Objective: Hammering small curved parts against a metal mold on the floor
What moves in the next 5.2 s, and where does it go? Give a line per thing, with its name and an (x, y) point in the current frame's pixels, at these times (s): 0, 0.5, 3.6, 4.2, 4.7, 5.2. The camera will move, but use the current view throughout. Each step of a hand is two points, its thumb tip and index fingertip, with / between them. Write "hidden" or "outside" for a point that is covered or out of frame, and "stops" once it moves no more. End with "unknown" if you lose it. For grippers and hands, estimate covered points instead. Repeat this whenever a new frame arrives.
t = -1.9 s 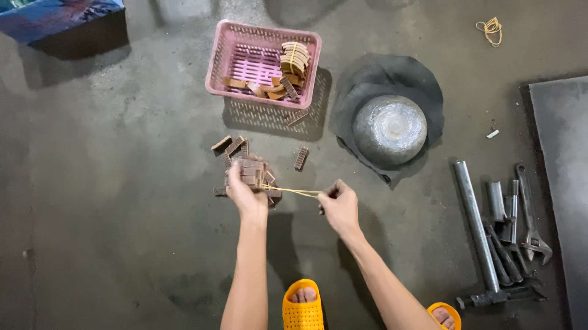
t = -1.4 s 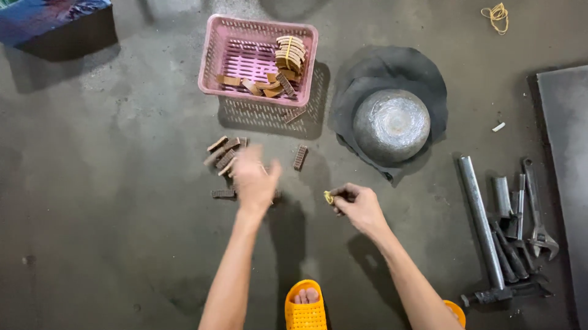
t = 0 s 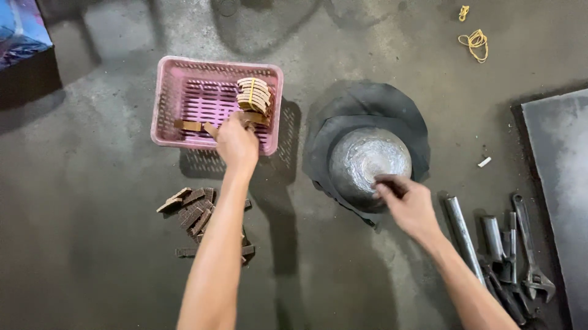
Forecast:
steel hammer: hidden hidden outside (452, 282) (402, 265) (383, 293)
left hand: (252, 130)/(242, 121) (245, 180)/(228, 147) (375, 240)/(368, 217) (334, 239)/(338, 229) (362, 284)/(364, 247) (324, 286)/(332, 281)
right hand: (379, 187)/(375, 179) (405, 252)/(405, 248) outside (458, 328)/(470, 296) (409, 295)/(399, 286) (391, 315)/(381, 308)

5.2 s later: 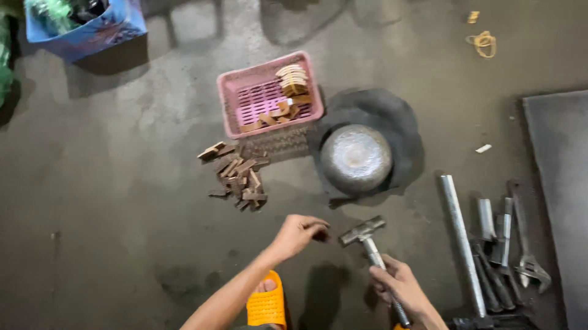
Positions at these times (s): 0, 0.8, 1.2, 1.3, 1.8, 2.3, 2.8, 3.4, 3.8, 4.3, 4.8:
steel hammer: (371, 249) (425, 128) (437, 180) (424, 191) (427, 197) (411, 217) (395, 181) (368, 156) (365, 156) (364, 147) (378, 156)
black rubber mat: (375, 119) (368, 119) (400, 138) (399, 137) (401, 133) stops
left hand: (317, 226)/(324, 226) (330, 203)/(330, 186) (314, 163)/(317, 161) (309, 160)/(314, 156) (222, 175)/(220, 169) (259, 179)/(259, 172) (344, 157)/(343, 145) (345, 154)/(344, 148) (343, 156)/(342, 148) (342, 159)/(339, 150) (342, 160)/(355, 153)
right hand: (375, 268)/(369, 264) (405, 147)/(423, 151) (401, 189)/(415, 194) (394, 199)/(407, 207) (408, 220)/(417, 223) (399, 238)/(405, 236) (387, 201)/(396, 206) (366, 170)/(376, 152) (363, 172)/(369, 148) (363, 167)/(369, 146) (376, 174)/(383, 153)

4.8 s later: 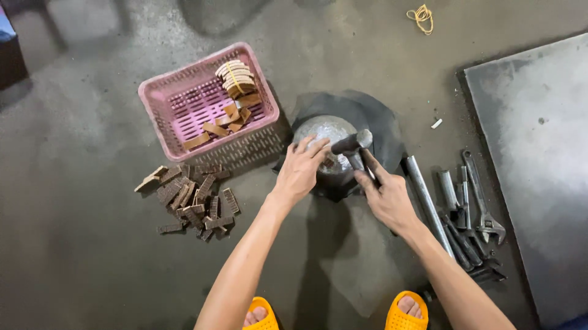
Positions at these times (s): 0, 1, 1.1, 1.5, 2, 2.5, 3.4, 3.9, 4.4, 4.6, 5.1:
steel hammer: (356, 157) (337, 153) (344, 149) (353, 152) (354, 158) (364, 164) (343, 154) (335, 155) (353, 157) (361, 159) (345, 161)
brown ribbed strip: (328, 160) (318, 155) (319, 152) (277, 125) (183, 102) stops
left hand: (315, 163)/(327, 153) (315, 161)/(310, 154) (315, 160)/(310, 153) (277, 137)/(266, 128) (213, 184)/(205, 176) (327, 160)/(325, 150) (317, 162)/(312, 154) (316, 163)/(310, 157) (323, 165)/(321, 159) (316, 162)/(327, 153) (316, 162)/(313, 153)
right hand: (358, 177)/(361, 153) (347, 175)/(344, 146) (349, 171)/(350, 144) (353, 174)/(357, 148) (354, 177)/(356, 152) (364, 180)/(367, 163) (344, 177)/(351, 151) (345, 176)/(343, 148) (354, 176)/(358, 150) (362, 178)/(366, 156) (344, 176)/(350, 153)

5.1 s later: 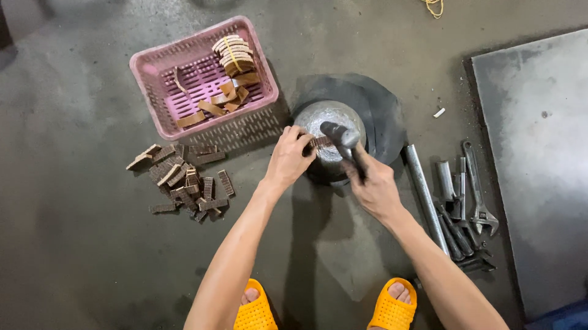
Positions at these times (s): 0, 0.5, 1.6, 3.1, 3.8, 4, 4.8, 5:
steel hammer: (345, 148) (336, 145) (358, 147) (344, 145) (340, 144) (348, 146) (352, 145) (342, 149)
brown ribbed strip: (321, 142) (318, 144) (195, 75) stops
brown ribbed strip: hidden hidden (145, 160) (323, 142) (322, 145) (326, 140) (326, 145) (322, 141)
left hand: (315, 149)/(312, 140) (315, 146)/(311, 140) (142, 173)/(130, 161) (320, 151)/(315, 141) stops
right hand: (343, 163)/(350, 139) (347, 165)/(345, 135) (361, 165)/(364, 144) (349, 166)/(350, 138) (350, 164)/(348, 136) (348, 165)/(352, 138) (355, 165)/(360, 141) (351, 167)/(352, 141)

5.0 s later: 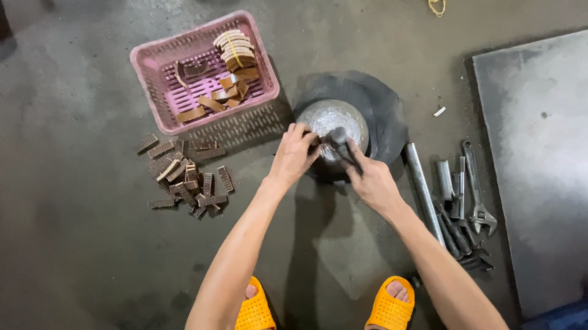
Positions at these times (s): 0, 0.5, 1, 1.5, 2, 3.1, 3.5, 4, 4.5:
steel hammer: (342, 148) (348, 138) (363, 150) (361, 150) (363, 151) (341, 151) (341, 144) (356, 150) (358, 152)
brown ribbed strip: (322, 140) (322, 139) (252, 98) (227, 92) stops
brown ribbed strip: hidden hidden hidden (133, 162) (152, 146) (320, 145) (319, 146) (328, 144) (328, 145)
left hand: (320, 150)/(316, 141) (319, 149)/(313, 141) (223, 111)/(210, 102) (138, 169)/(129, 156) (156, 159)/(158, 151) (320, 151)/(316, 142) (319, 149)/(312, 143) (324, 157)/(316, 148) (323, 153)/(321, 143)
right hand: (350, 166)/(351, 140) (353, 162)/(355, 136) (360, 169)/(366, 149) (362, 170)/(367, 149) (363, 166)/(365, 151) (345, 168)/(347, 141) (348, 166)/(347, 139) (358, 168)/(364, 144) (359, 169)/(365, 149)

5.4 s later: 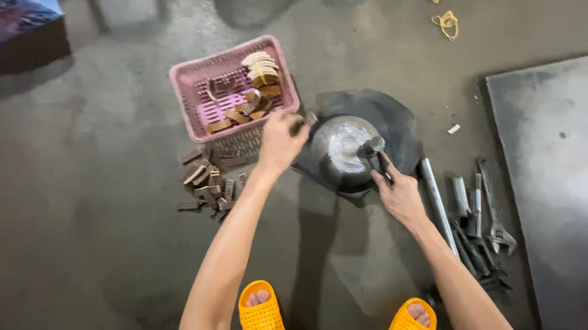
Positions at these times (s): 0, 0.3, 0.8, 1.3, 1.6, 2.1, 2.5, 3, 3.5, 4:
steel hammer: (374, 159) (373, 159) (374, 158) (374, 159) (385, 163) (356, 161) (355, 158) (363, 155) (376, 155) (364, 160)
brown ribbed strip: (306, 122) (250, 98) stops
brown ribbed strip: hidden hidden (184, 165) (307, 141) (342, 155) (337, 155) (338, 157) (341, 155) (349, 166) (340, 156)
left hand: (308, 128)/(302, 121) (182, 130)/(177, 128) (191, 171)/(187, 172) (300, 150)/(301, 143) (340, 157)/(338, 149) (339, 161)/(335, 153) (336, 162)/(332, 153) (336, 162)/(329, 154) (336, 161)/(352, 156) (336, 160)/(334, 151)
right hand: (374, 177)/(379, 155) (373, 177)/(378, 155) (375, 176)/(380, 155) (374, 175)/(379, 156) (385, 177)/(389, 161) (362, 176)/(364, 156) (362, 174)/(363, 151) (367, 174)/(370, 146) (375, 172)/(382, 151) (366, 177)/(373, 153)

